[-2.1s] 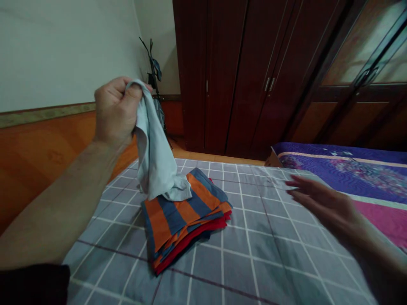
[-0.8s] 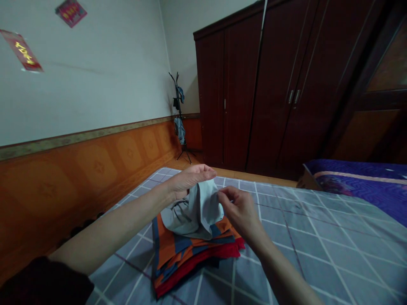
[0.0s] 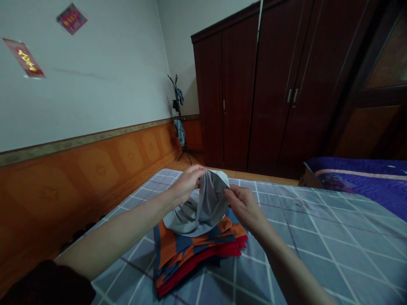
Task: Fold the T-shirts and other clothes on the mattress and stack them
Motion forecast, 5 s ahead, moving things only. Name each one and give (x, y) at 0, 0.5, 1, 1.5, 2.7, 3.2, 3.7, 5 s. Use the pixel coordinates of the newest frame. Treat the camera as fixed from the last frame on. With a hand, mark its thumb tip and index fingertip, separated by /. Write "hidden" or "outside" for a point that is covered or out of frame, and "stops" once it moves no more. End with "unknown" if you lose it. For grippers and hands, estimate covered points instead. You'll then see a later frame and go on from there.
light grey T-shirt: (202, 206) (177, 186) (166, 212) (155, 240) (146, 233) (115, 214) (83, 193) (150, 225)
orange and blue striped shirt: (191, 243) (191, 243) (191, 243) (202, 237) (196, 224) (152, 219) (116, 215) (130, 257)
red T-shirt: (203, 255) (203, 255) (203, 255) (203, 255) (203, 255) (203, 255) (203, 255) (198, 233)
left hand: (211, 173)/(208, 175) (182, 155)/(180, 158) unknown
right hand: (222, 189)/(225, 202) (224, 187)/(223, 195) (228, 205)/(226, 207) (223, 196)/(220, 197) (217, 208)/(214, 200) (219, 211)/(217, 213) (230, 214)/(231, 214) (213, 198)/(210, 198)

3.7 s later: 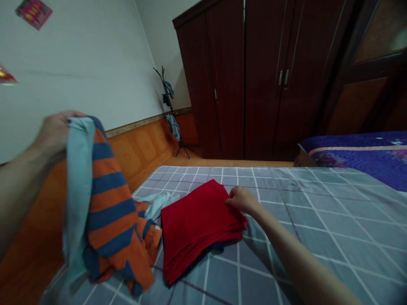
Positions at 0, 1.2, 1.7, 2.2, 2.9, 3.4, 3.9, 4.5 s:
light grey T-shirt: (76, 199) (150, 221) (131, 216) (112, 211) (207, 207) (207, 206) (207, 207) (211, 213)
orange and blue striped shirt: (114, 216) (132, 254) (141, 224) (146, 209) (176, 184) stops
red T-shirt: (198, 225) (199, 224) (146, 224) (72, 226) (138, 219) (137, 219) (138, 219) (141, 220)
red T-shirt with white trim: hidden hidden (199, 227) (199, 227) (217, 225) (217, 225) (217, 225) (212, 229)
left hand: (111, 130)/(113, 133) (182, 193)/(188, 193) unknown
right hand: (229, 201)/(230, 201) (211, 188)/(208, 189) (219, 202)/(222, 203) (229, 200)/(229, 200) (232, 201)/(232, 203) (232, 202)/(231, 202) (228, 205)/(232, 206) (216, 200)/(212, 198)

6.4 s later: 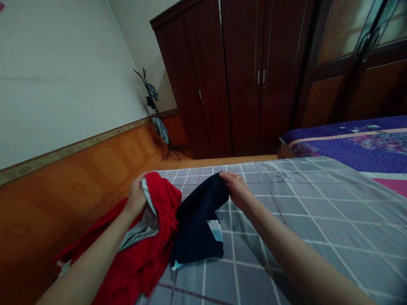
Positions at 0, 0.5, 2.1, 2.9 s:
light grey T-shirt: (143, 227) (139, 242) (104, 261) (98, 267)
orange and blue striped shirt: hidden (163, 199) (155, 195) (157, 195)
red T-shirt: (99, 233) (132, 262) (152, 244) (109, 272)
red T-shirt with white trim: (149, 246) (119, 227) (113, 227) (111, 228)
navy blue garment: (199, 222) (200, 230) hidden (189, 218)
left hand: (154, 175)/(155, 176) (192, 209)/(195, 205) (185, 203)/(179, 210) (185, 209)/(187, 209)
right hand: (217, 175)/(220, 182) (201, 219)/(188, 194) unknown

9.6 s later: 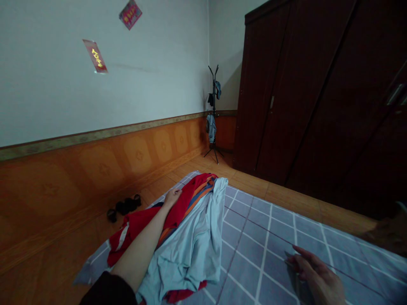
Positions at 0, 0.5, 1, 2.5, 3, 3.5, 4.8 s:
light grey T-shirt: (193, 246) (192, 251) (191, 260) (249, 277) (275, 295) (267, 301) (256, 270)
left hand: (183, 189)/(181, 187) (195, 223)/(195, 214) (187, 219)/(195, 216) (194, 266)/(200, 256) (182, 223)/(177, 221) (197, 268)/(219, 272) (228, 190)/(230, 190)
right hand: (295, 254)/(293, 248) (293, 254)/(293, 248) (226, 262)/(227, 256) outside outside outside outside

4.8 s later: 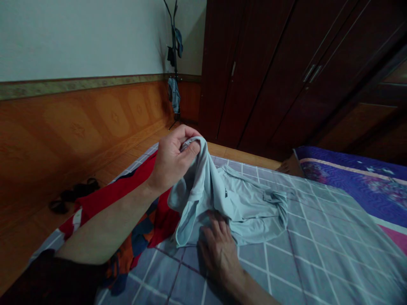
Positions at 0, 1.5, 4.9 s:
light grey T-shirt: (219, 199) (238, 176) (250, 216)
left hand: (197, 141)/(199, 141) (181, 122)/(179, 122) (167, 203)/(160, 206)
right hand: (207, 245)/(201, 233) (303, 169)/(298, 177) unknown

